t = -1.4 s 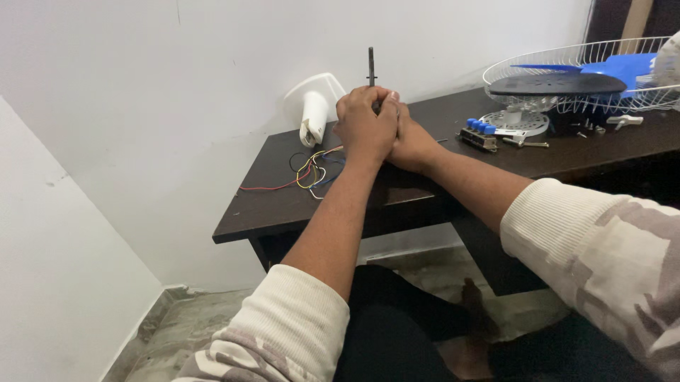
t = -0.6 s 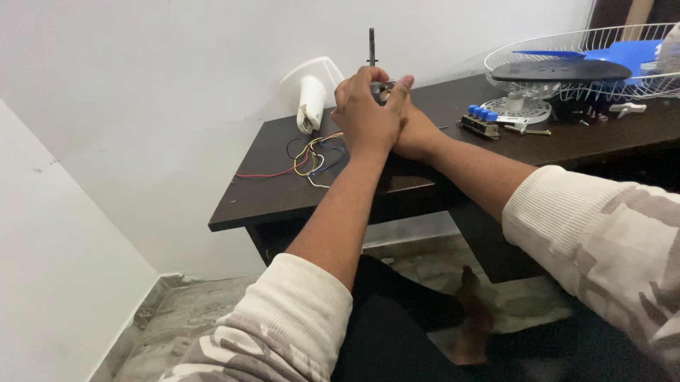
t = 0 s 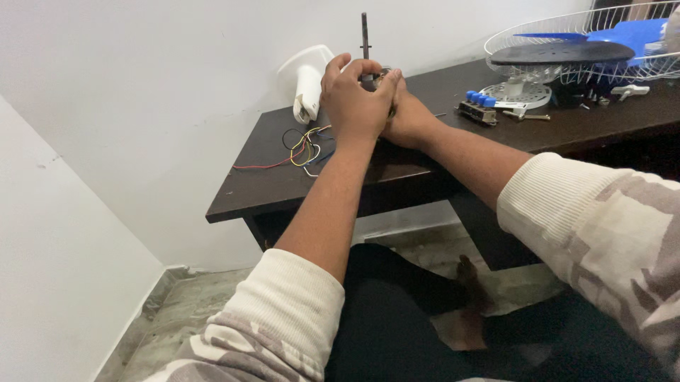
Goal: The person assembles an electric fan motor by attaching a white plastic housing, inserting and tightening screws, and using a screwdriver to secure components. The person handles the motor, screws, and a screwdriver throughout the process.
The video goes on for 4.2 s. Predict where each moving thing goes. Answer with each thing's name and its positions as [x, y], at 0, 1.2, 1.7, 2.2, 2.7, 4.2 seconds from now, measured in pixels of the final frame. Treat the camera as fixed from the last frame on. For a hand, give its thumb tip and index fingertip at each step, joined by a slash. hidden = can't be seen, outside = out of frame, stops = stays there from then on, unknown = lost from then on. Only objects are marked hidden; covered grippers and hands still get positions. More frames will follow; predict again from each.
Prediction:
gray metal fan motor with shaft and wires: [373, 85] [372, 86] [371, 102] [369, 95] [373, 96] [379, 98]
left hand: [395, 77]/[377, 74] [389, 79]/[384, 82] [365, 69]/[364, 74] [361, 62]/[366, 65] stops
right hand: [361, 121]/[379, 73] [359, 122]/[383, 77] [361, 133]/[380, 85] [400, 72]/[395, 57] [390, 71]/[384, 70] [393, 71]/[398, 77]

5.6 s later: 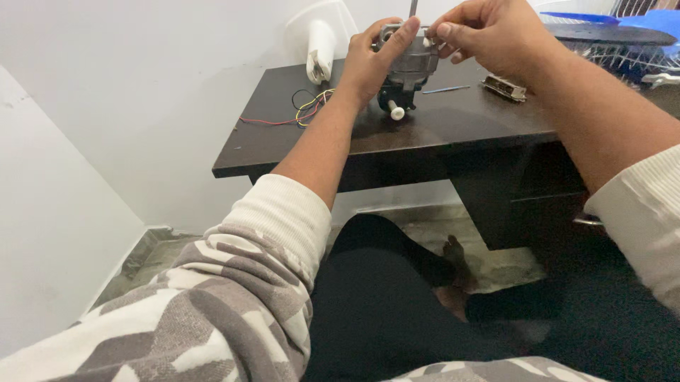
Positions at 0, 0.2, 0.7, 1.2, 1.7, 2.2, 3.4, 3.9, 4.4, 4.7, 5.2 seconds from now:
gray metal fan motor with shaft and wires: [408, 59] [406, 59] [409, 58] [407, 58] [407, 56] [408, 55] [407, 58] [405, 56] [403, 57] [400, 57] [399, 45]
left hand: [411, 32]/[410, 30] [410, 30]/[406, 27] [425, 66]/[411, 27] [424, 68]/[412, 35] [423, 66]/[406, 30] [422, 65]/[407, 33] [416, 46]/[405, 38] [413, 42]/[393, 45] [408, 42]/[391, 43] [406, 44]/[374, 14] [403, 25]/[391, 6]
right hand: [437, 23]/[434, 33] [442, 25]/[457, 43] [442, 32]/[459, 40] [444, 14]/[453, 35] [446, 27]/[453, 31] [444, 34]/[451, 31] [437, 35]/[449, 35] [440, 31]/[442, 21] [441, 17]/[450, 28] outside [530, 66]/[516, 60]

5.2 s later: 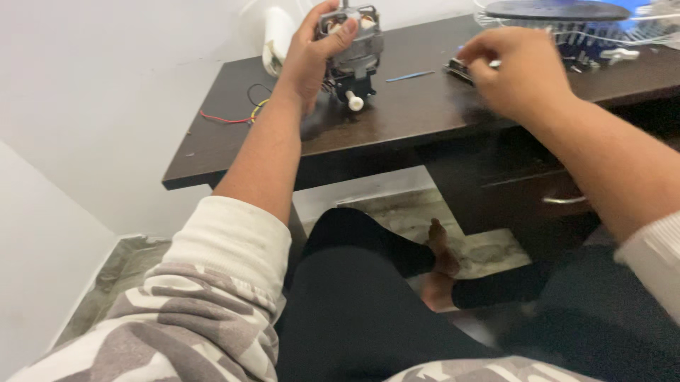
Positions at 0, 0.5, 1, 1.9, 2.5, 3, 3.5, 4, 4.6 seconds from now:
gray metal fan motor with shaft and wires: [352, 47] [347, 50] [344, 56] [356, 39] [363, 19] [418, 55] [425, 83] [420, 111] [403, 110]
thin blue screwdriver: [410, 76] [410, 76] [418, 93] outside [471, 75] [473, 84] [472, 108] [473, 133] [461, 138]
left hand: [351, 26]/[340, 5] [348, 32]/[338, 10] [347, 40]/[339, 24] [349, 33]/[364, 8] [366, 11]/outside [441, 35]/[448, 35] [457, 54]/[457, 59] [448, 82]/[444, 88] [435, 78]/[433, 82]
right hand: [482, 62]/[469, 57] [435, 104]/[418, 100] [453, 135]/[434, 123] outside [501, 95]/[499, 97] [508, 108]/[501, 106] [482, 120]/[488, 124] [495, 118]/[481, 135] [476, 136]/[469, 128]

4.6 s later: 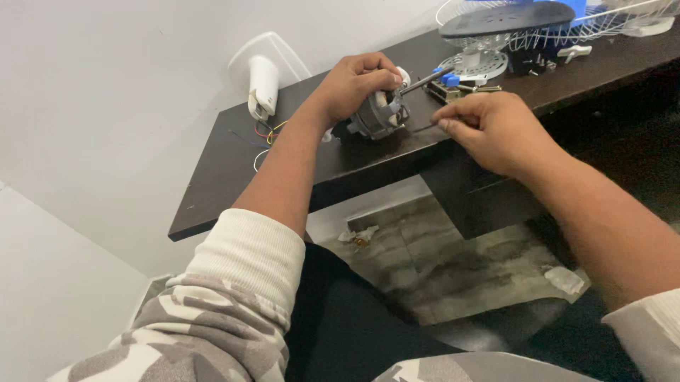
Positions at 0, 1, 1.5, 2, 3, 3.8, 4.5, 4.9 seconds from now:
thin blue screwdriver: [425, 127] [422, 123] [421, 121] [422, 120] [410, 121] [408, 117] [424, 103] [404, 115]
left hand: [398, 80]/[399, 84] [393, 84]/[396, 87] [396, 81]/[398, 84] [396, 80]/[397, 83] [395, 80]/[396, 84] [395, 75]/[394, 81] stops
right hand: [443, 123]/[437, 117] [440, 115]/[426, 120] [437, 116]/[425, 119] [439, 116]/[426, 119] [424, 116]/[419, 114] [419, 114]/[420, 116] [408, 104]/[412, 105] [407, 107]/[413, 114]

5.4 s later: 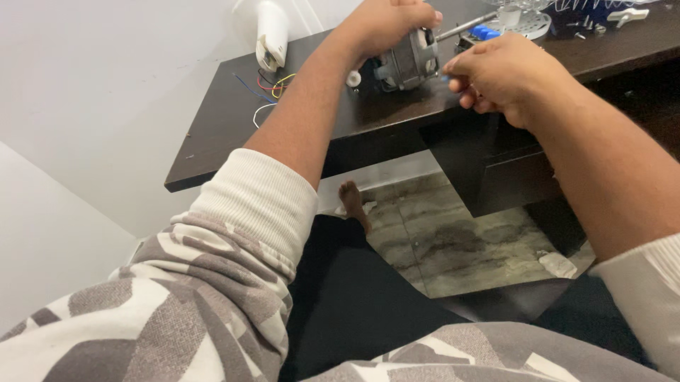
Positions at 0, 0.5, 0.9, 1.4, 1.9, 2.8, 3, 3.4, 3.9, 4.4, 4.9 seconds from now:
left hand: [434, 21]/[423, 31] [428, 28]/[424, 35] [418, 21]/[410, 30] [421, 20]/[416, 30] [427, 17]/[429, 26] [424, 20]/[425, 28] [424, 20]/[424, 31] [425, 19]/[424, 31] [425, 20]/[426, 30] [427, 18]/[427, 29] [430, 16]/[431, 25]
right hand: [451, 61]/[448, 74] [451, 69]/[441, 79] [446, 73]/[447, 71] [427, 62]/[435, 77] [434, 60]/[432, 77] [428, 71]/[437, 82] [429, 77]/[434, 79] [431, 75]/[436, 77] [429, 76]/[440, 86] [427, 77]/[436, 86] [432, 69]/[440, 85]

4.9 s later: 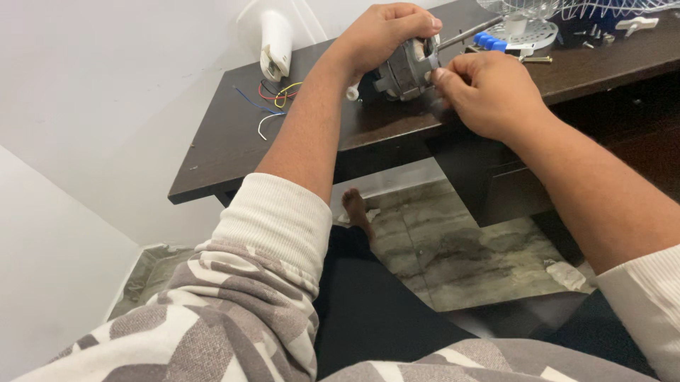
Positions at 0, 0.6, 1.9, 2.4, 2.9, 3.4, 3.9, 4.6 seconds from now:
left hand: [435, 25]/[436, 33] [434, 26]/[435, 33] [431, 26]/[435, 30] [431, 27]/[435, 31] [431, 27]/[427, 44] [427, 31]/[430, 34] stops
right hand: [438, 77]/[446, 92] [438, 81]/[443, 84] [432, 78]/[441, 84] [433, 82]/[438, 83] [432, 81]/[442, 90] [434, 84]/[439, 85] [432, 93]/[441, 86] [431, 92]/[440, 83]

